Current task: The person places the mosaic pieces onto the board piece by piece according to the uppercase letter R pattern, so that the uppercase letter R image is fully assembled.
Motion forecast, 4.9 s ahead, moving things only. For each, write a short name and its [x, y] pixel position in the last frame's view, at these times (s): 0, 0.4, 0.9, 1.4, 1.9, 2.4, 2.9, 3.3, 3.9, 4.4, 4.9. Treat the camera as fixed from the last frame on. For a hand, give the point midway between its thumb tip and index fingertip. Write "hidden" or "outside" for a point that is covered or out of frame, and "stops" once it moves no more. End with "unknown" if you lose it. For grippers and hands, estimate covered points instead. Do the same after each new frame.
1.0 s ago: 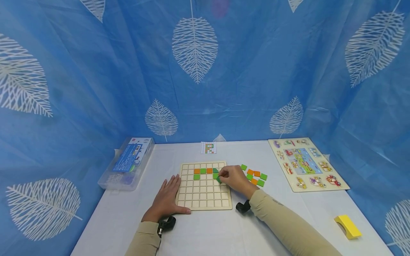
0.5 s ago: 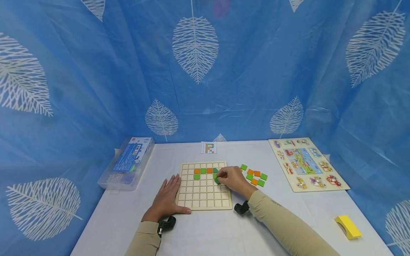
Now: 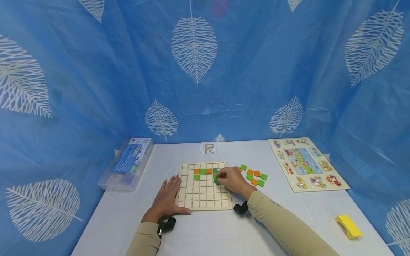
right hand: [217, 180] [218, 179] [218, 179] [218, 181] [219, 180] [221, 178] [230, 173] [236, 170] stops

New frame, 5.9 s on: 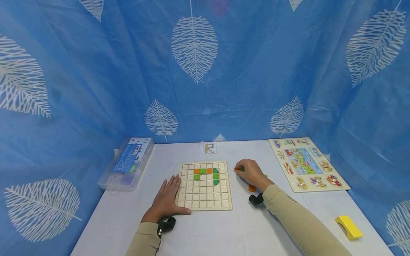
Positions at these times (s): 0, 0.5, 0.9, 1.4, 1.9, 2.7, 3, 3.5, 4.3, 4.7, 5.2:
orange square tile: [237, 170] [235, 170] [233, 171] [228, 173] [223, 175] [215, 180] [211, 182] stops
right hand: [237, 171] [235, 171] [232, 172] [227, 174] [223, 177] [214, 182] [211, 183] [210, 185] [209, 185] [210, 183] [218, 178]

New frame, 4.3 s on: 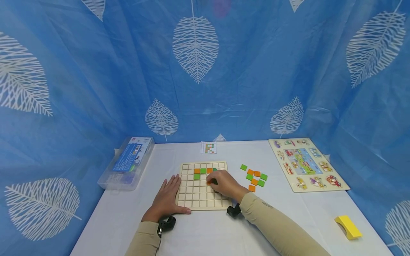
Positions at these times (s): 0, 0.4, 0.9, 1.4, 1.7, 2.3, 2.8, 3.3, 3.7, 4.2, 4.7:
right hand: [209, 185] [211, 183] [219, 178] [229, 172] [236, 169] [243, 167] [245, 167] [245, 168] [246, 168] [245, 169] [240, 170]

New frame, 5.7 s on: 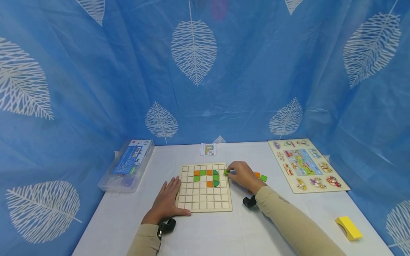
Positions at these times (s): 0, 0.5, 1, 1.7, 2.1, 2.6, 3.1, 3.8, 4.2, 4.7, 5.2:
light green square tile: [226, 173] [218, 177] [209, 180] [203, 184] stops
right hand: [228, 174] [219, 177] [210, 182] [205, 186] [205, 187] [206, 184] [223, 175] [246, 170] [249, 170] [250, 172] [251, 174]

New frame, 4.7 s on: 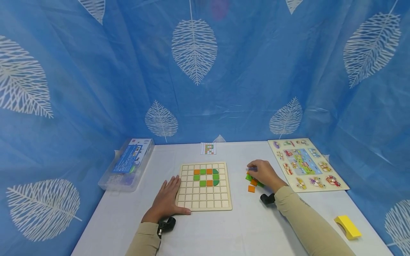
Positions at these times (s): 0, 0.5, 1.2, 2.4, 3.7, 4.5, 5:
orange square tile: [250, 172] [250, 172] [249, 172] [231, 171] [213, 175] [202, 181] [196, 185]
right hand: [249, 171] [251, 173] [249, 174] [231, 171] [214, 176] [202, 182] [197, 185]

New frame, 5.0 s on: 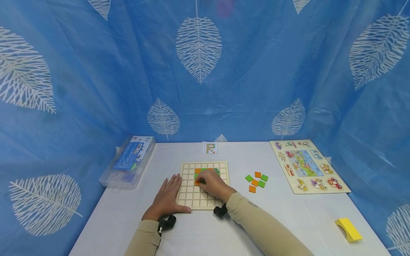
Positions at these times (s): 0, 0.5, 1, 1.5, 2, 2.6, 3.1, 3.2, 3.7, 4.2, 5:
right hand: [198, 184] [197, 184] [198, 184] [206, 181] [222, 174] [240, 173] [246, 173] [247, 174] [248, 177] stops

